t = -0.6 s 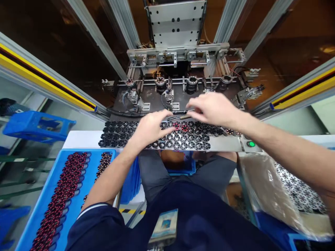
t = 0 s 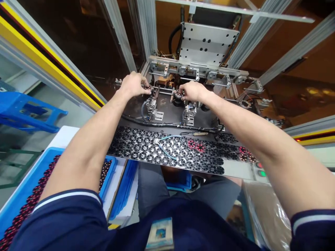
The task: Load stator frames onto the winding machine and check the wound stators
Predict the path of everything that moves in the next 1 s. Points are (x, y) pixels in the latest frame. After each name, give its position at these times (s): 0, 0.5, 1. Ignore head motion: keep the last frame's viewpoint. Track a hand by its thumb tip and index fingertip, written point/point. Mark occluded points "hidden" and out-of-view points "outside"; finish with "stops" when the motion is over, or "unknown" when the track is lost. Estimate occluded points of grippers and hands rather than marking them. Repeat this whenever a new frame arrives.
copper-wire wound stator: (180, 93) (178, 92) (190, 82)
right hand: (176, 101)/(181, 94) (174, 101)/(181, 94) (191, 82)/(191, 85)

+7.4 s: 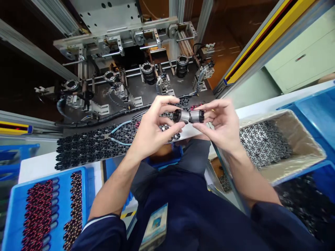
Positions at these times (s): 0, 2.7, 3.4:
empty stator frame: (182, 116) (146, 71) (146, 71)
empty stator frame: (197, 116) (182, 63) (182, 63)
empty stator frame: hidden (177, 107) (122, 137)
left hand: (184, 125)/(180, 111) (178, 113)/(177, 113) (140, 151)/(114, 132)

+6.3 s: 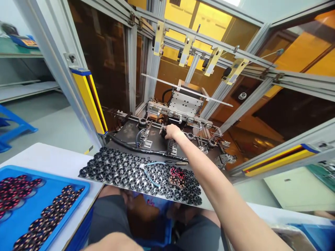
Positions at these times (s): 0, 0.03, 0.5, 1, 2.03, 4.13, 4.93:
copper-wire wound stator: (173, 180) (173, 180) (173, 180) (173, 180) (173, 180) (181, 220) hidden

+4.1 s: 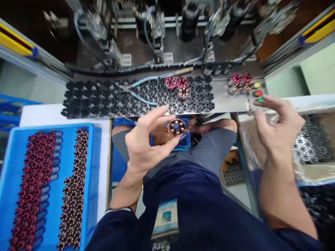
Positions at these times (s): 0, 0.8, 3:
copper-wire wound stator: (176, 127) hidden (177, 147)
left hand: (178, 135)/(161, 108) (168, 138)/(166, 138) (182, 150)/(178, 143)

